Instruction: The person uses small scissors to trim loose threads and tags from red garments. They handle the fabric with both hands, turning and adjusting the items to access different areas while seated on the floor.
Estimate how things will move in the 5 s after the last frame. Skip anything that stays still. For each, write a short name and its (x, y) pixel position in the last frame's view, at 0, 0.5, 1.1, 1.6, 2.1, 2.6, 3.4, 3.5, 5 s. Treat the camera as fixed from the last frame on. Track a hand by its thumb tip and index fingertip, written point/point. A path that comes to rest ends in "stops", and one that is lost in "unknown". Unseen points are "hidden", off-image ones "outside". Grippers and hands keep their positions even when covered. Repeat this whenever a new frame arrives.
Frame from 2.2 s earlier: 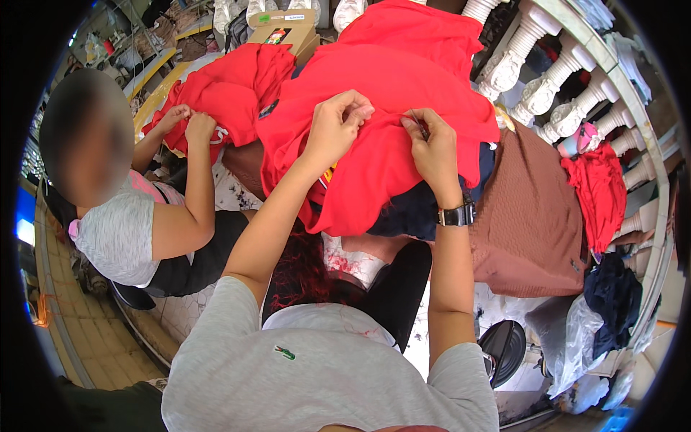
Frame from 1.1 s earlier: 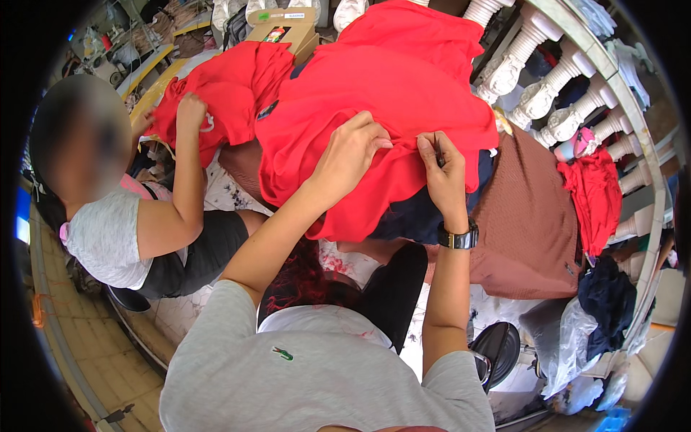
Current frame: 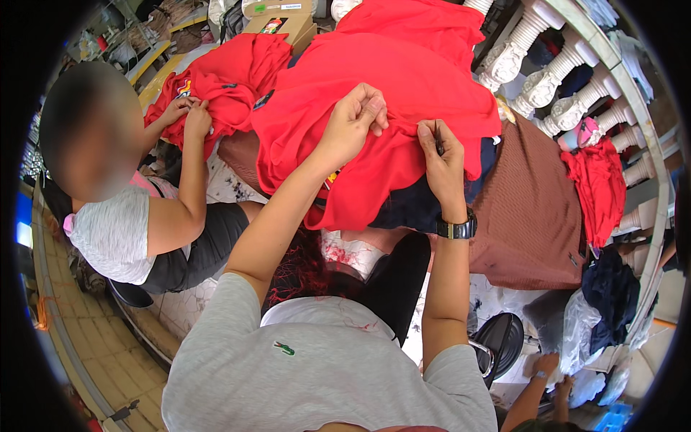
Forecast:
red shirt: (378, 113) (377, 112) (371, 110) (368, 112) stops
small dark thread scissors: (438, 141) (438, 144) (386, 166) (411, 167) (417, 152) (423, 155) (361, 171) (360, 171) (403, 177)
left hand: (383, 98)/(387, 104) (382, 126)/(381, 126) (375, 134)/(373, 138) (359, 188)/(353, 183) (367, 121)/(362, 118) (368, 148)/(364, 127) (347, 138)/(348, 145) (348, 139)/(349, 145) (360, 148)/(352, 135)
right hand: (421, 127)/(418, 133) (419, 129)/(417, 132) (396, 140)/(373, 165) (419, 143)/(405, 171) (395, 137)/(396, 133) (395, 142)/(397, 137) (371, 146)/(348, 174) (370, 146)/(348, 174) (387, 157)/(388, 150)

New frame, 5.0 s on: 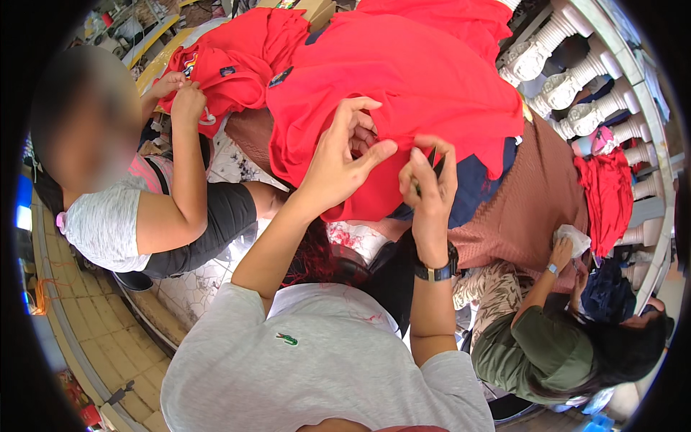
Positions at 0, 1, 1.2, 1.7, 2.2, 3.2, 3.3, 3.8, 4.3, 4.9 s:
red shirt: (391, 97) (391, 100) (387, 99) (391, 99) (389, 100) (390, 97) (389, 96) (400, 92) (400, 105) (404, 105)
small dark thread scissors: (428, 173) (415, 174) (416, 178) (379, 167) (382, 166) (399, 171) (394, 162) (446, 152) (480, 147) (478, 160)
left hand: (383, 138)/(376, 123) (376, 131)/(374, 131) (365, 133)/(363, 135) (361, 134)/(361, 139) (358, 159)/(359, 161) (351, 148)/(359, 138) (364, 128)/(372, 116) (409, 114)/(426, 103) (438, 93)/(441, 83) (445, 116)/(438, 120)
right hand: (413, 150)/(413, 143) (395, 154)/(403, 145) (389, 161)/(397, 157) (387, 146)/(366, 172) (390, 147)/(380, 181) (375, 162)/(400, 156) (374, 153)/(399, 144) (427, 137)/(443, 119) (456, 129)/(451, 124) (454, 141)/(452, 137)

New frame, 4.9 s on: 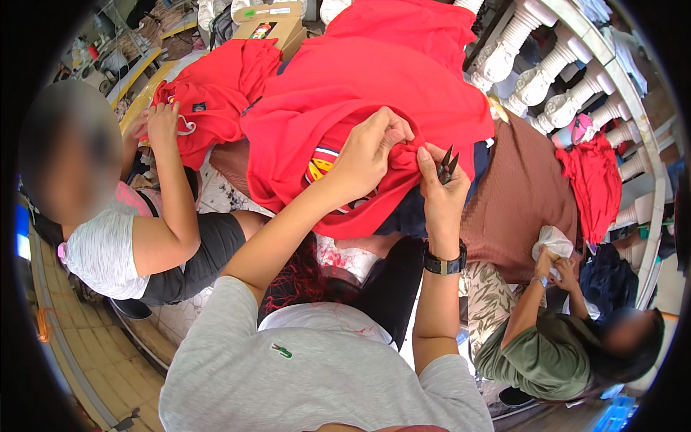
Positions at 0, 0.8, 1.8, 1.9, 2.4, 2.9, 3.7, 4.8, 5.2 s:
red shirt: (365, 124) (366, 124) (368, 128) (368, 128) (363, 128) (363, 125) (356, 128) (349, 143) (348, 133)
small dark thread scissors: (446, 167) (457, 182) (432, 196) (429, 197) (427, 205) (411, 175) (402, 136) (405, 236) (458, 198)
left hand: (405, 130)/(400, 134) (403, 157)/(401, 158) (381, 186)/(386, 176) (384, 167)/(387, 158) (355, 129)/(363, 134) (346, 136)/(341, 105) (337, 163)/(324, 136) (263, 281)/(257, 269) (264, 198)/(258, 183)
right hand: (420, 152)/(419, 148) (441, 168)/(429, 169) (431, 181)/(434, 184) (407, 178)/(420, 172) (389, 176)/(409, 175) (385, 146)/(388, 138) (376, 129)/(379, 126) (374, 225)/(388, 208) (358, 156)/(370, 141)

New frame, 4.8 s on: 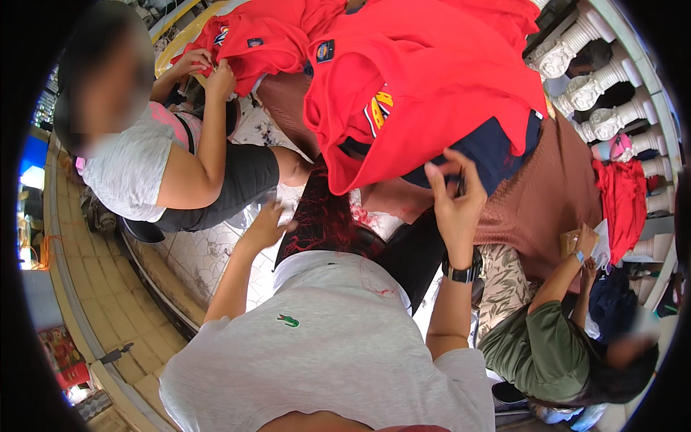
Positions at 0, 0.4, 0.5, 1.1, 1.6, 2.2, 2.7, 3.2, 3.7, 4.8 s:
red shirt: (419, 84) (419, 75) (419, 79) (427, 97) (446, 102) (514, 118) (440, 100) (434, 87) (436, 81) (429, 63)
small dark thread scissors: (457, 186) (515, 157) (536, 146) (542, 190) (608, 167) (571, 141) (551, 130) (508, 215) (492, 191) (464, 141)
left hand: (292, 217)/(288, 204) (318, 125)/(316, 107) (310, 134)/(308, 117) (343, 141)/(330, 120) (275, 86)/(275, 75) unknown
right hand: (430, 168)/(445, 156) (427, 97)/(441, 86) (523, 122)/(530, 113) (537, 171)/(541, 157) (631, 152)/(634, 127) unknown

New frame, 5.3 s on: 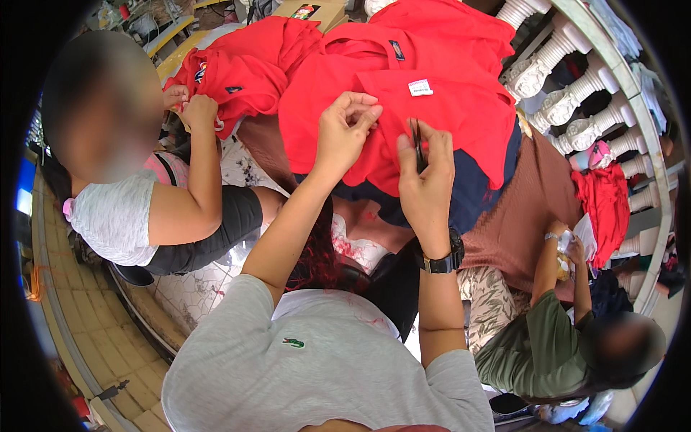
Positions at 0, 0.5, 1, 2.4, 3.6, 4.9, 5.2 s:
red shirt: (394, 106) (393, 102) (393, 101) (404, 103) (420, 114) (426, 127) (422, 123)
small dark thread scissors: (418, 146) (391, 144) (394, 151) (403, 158) (498, 193) (506, 215) (481, 180)
left hand: (381, 108)/(374, 104) (376, 110)/(376, 114) (380, 125)/(379, 128) (377, 116)/(377, 126) (462, 144)/(463, 147) (467, 144)/(459, 158) (471, 148)/(461, 162)
right hand: (403, 136)/(411, 124) (399, 120)/(374, 146) (399, 121)/(386, 151) (396, 151)/(410, 129) (483, 179)/(477, 176) (499, 192)/(502, 190) (478, 179)/(485, 181)

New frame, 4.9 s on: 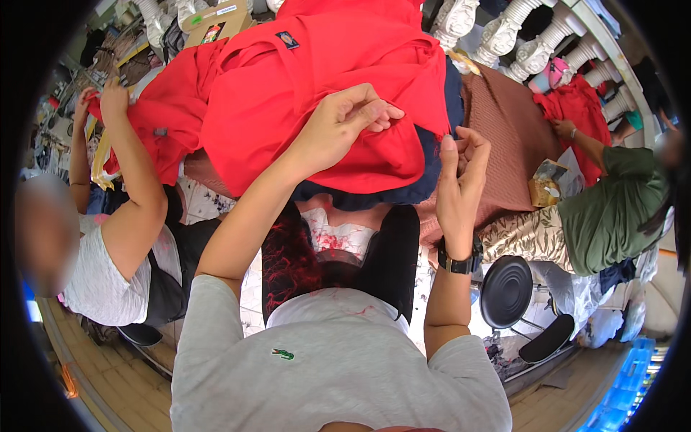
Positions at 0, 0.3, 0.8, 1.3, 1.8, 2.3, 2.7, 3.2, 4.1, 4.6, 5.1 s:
red shirt: (329, 103) (322, 101) (324, 98) (321, 104) (307, 99) (312, 90) (311, 92) (295, 90) (336, 76) (332, 82) (329, 86)
small dark thread scissors: (459, 162) (412, 136) (431, 155) (442, 142) (462, 47) (451, 52) (431, 69) (296, 82) (474, 79) (416, 111) (410, 104)
left hand: (380, 103)/(379, 120) (387, 105)/(383, 124) (373, 139)/(370, 147) (352, 103)/(351, 91) (260, 97)/(264, 81) (245, 102)/(237, 92) (349, 199)/(345, 200) (226, 160)/(207, 156) (303, 188)/(312, 173) (360, 121)/(368, 98) (343, 103)/(342, 103)
right hand: (440, 140)/(446, 136) (407, 135)/(417, 135) (408, 142)/(417, 135) (423, 136)/(416, 135) (435, 46)/(433, 28) (437, 54)/(437, 46) (404, 74)/(409, 59) (285, 87)/(280, 69) (466, 76)/(463, 59) (397, 109)/(398, 96) (391, 104)/(401, 83)

